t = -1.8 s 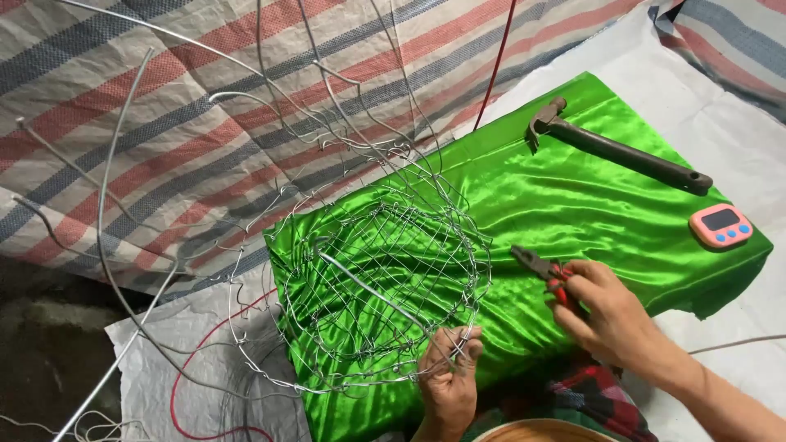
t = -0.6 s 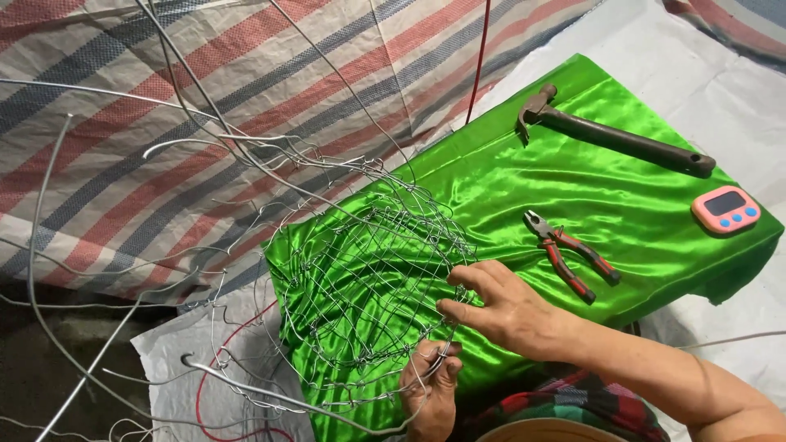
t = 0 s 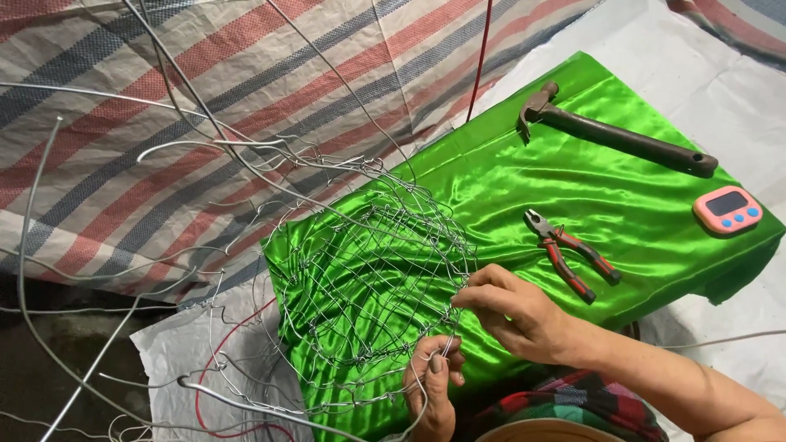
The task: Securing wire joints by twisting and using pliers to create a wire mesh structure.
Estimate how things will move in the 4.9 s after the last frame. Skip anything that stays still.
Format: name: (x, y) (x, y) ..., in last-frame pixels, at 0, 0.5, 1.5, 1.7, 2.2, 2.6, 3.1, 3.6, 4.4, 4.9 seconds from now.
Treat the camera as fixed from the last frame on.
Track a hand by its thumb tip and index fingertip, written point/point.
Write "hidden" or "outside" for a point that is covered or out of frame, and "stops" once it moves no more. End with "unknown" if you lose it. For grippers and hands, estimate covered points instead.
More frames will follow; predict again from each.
silver wire mesh basket: (350, 285) (349, 284) (345, 287) (345, 287) (344, 285) (350, 281) (331, 284) stops
left hand: (439, 357)/(459, 343) (449, 356)/(461, 336) (451, 346)/(461, 315) (449, 342)/(473, 339) (441, 336)/(468, 329) (446, 336)/(473, 326) (416, 325)/(437, 310) (428, 330)/(448, 321) (422, 328)/(443, 316) (428, 330)/(447, 332)
right hand: (482, 313)/(457, 302) (461, 301)/(450, 285) (443, 311)/(446, 312) (444, 309)/(447, 319) (461, 321)/(449, 319) (468, 319)/(459, 315) (451, 300)/(442, 299) (435, 306)/(429, 301) (431, 301)/(429, 293) (434, 320)/(434, 316)

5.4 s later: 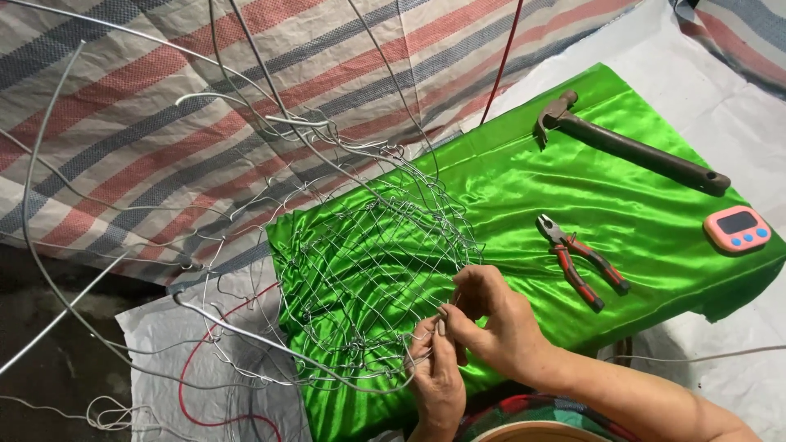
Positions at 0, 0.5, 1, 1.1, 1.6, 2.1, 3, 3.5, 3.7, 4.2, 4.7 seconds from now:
left hand: (445, 329)/(458, 322) (443, 326)/(457, 324) (447, 329)/(459, 328) (450, 329)/(461, 329) (445, 326)/(471, 326) (441, 324)/(471, 322) (457, 332)/(472, 343) (456, 333)/(470, 347) (454, 330)/(467, 340) (450, 324)/(466, 337) (437, 316)/(451, 339)
right hand: (448, 315)/(454, 282) (461, 319)/(455, 292) (461, 305)/(460, 306) (460, 306)/(460, 307) (456, 314)/(449, 307) (456, 327)/(455, 321) (467, 314)/(466, 320) (487, 300)/(475, 286) (491, 322)/(458, 305) (471, 327)/(459, 312) (448, 309)/(437, 296)

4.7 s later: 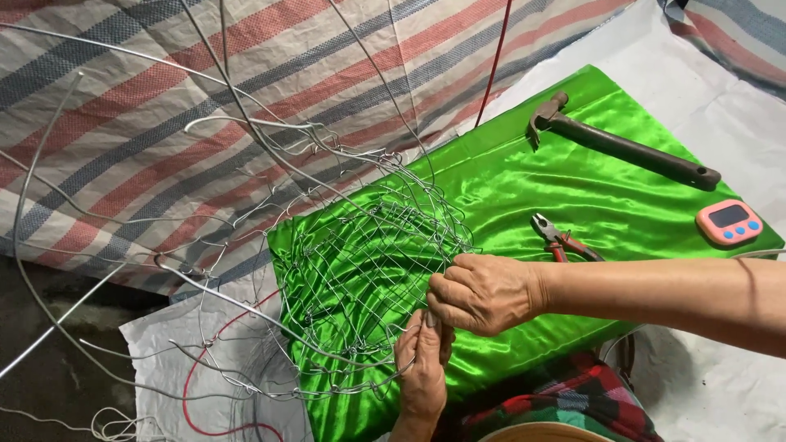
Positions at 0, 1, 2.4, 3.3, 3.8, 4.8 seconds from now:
left hand: (432, 315)/(446, 337) (433, 351)/(436, 332) (433, 339)/(432, 332) (428, 330)/(430, 326) (425, 334)/(427, 316) (426, 335)/(433, 328)
right hand: (443, 308)/(432, 295) (462, 317)/(428, 302) (449, 320)/(425, 307) (421, 323)/(406, 307) (430, 335)/(396, 313) (380, 298)/(386, 301)

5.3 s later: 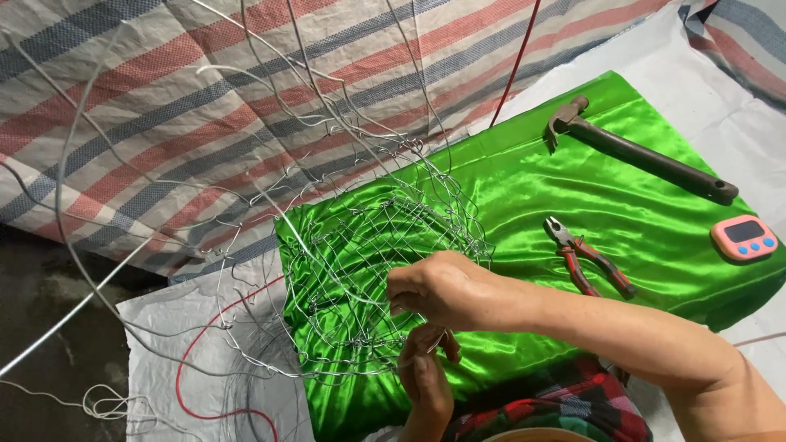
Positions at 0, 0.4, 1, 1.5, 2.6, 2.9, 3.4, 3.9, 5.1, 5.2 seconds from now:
left hand: (418, 354)/(448, 324) (426, 352)/(449, 328) (403, 350)/(429, 322) (425, 349)/(436, 333) (445, 338)/(446, 325) (449, 337)/(449, 321) (448, 337)/(454, 322) (439, 334)/(446, 330) (437, 333)/(442, 317) (437, 334)/(438, 313)
right hand: (405, 319)/(407, 307) (454, 331)/(463, 322) (452, 334)/(447, 318) (444, 343)/(440, 334) (429, 290)/(415, 270) (353, 294)/(315, 308) (359, 267)/(353, 250) (400, 274)/(394, 282) (385, 282)/(390, 282) (387, 269)/(382, 265)

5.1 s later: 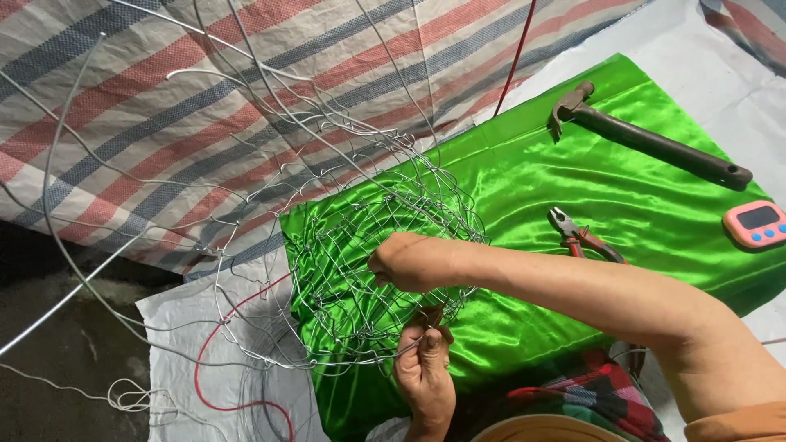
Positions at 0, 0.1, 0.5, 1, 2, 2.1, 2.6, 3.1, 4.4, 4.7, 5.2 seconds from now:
silver wire mesh basket: (354, 253) (351, 255) (349, 260) (348, 262) (341, 256) (342, 258) (345, 258) (352, 257) (353, 277) (350, 279) (346, 277)
left hand: (435, 334)/(440, 317) (435, 335)/(436, 313) (433, 340)/(440, 323) (430, 343)/(435, 329) (416, 340)/(433, 325) (417, 341)/(430, 320) (422, 341)/(434, 327) (435, 341)/(435, 323) (451, 348)/(443, 332) (450, 344)/(440, 319) (447, 337)/(442, 322)
right hand: (383, 283)/(388, 282) (384, 270)/(379, 266) (462, 316)/(450, 294) (444, 316)/(437, 300) (489, 388)/(511, 397) (501, 411)/(526, 418) (501, 363)/(475, 318) (489, 358)/(477, 351) (490, 433)/(480, 435) (493, 428)/(485, 436) outside

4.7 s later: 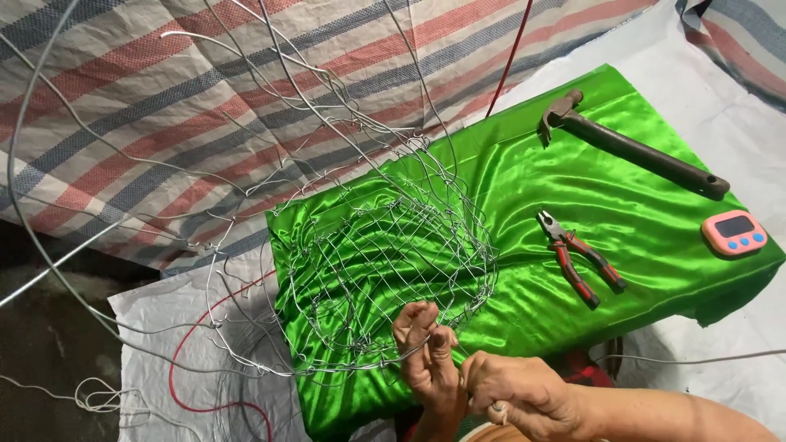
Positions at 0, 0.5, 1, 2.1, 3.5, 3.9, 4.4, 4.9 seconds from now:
silver wire mesh basket: (356, 260) (349, 261) (352, 258) (296, 283) (342, 268) (365, 257) (365, 257) (356, 264)
red and black pliers: (574, 252) (574, 252) (574, 252) (574, 252) (574, 252) (558, 234) (565, 239) (578, 249)
left hand: (445, 333)/(435, 309) (442, 327)/(437, 311) (438, 320)/(435, 304) (432, 331)/(431, 324) (448, 366)/(405, 325) (409, 433)/(399, 398) (472, 353)/(448, 316) (440, 394)/(415, 355)
right hand: (490, 408)/(481, 416) outside unknown

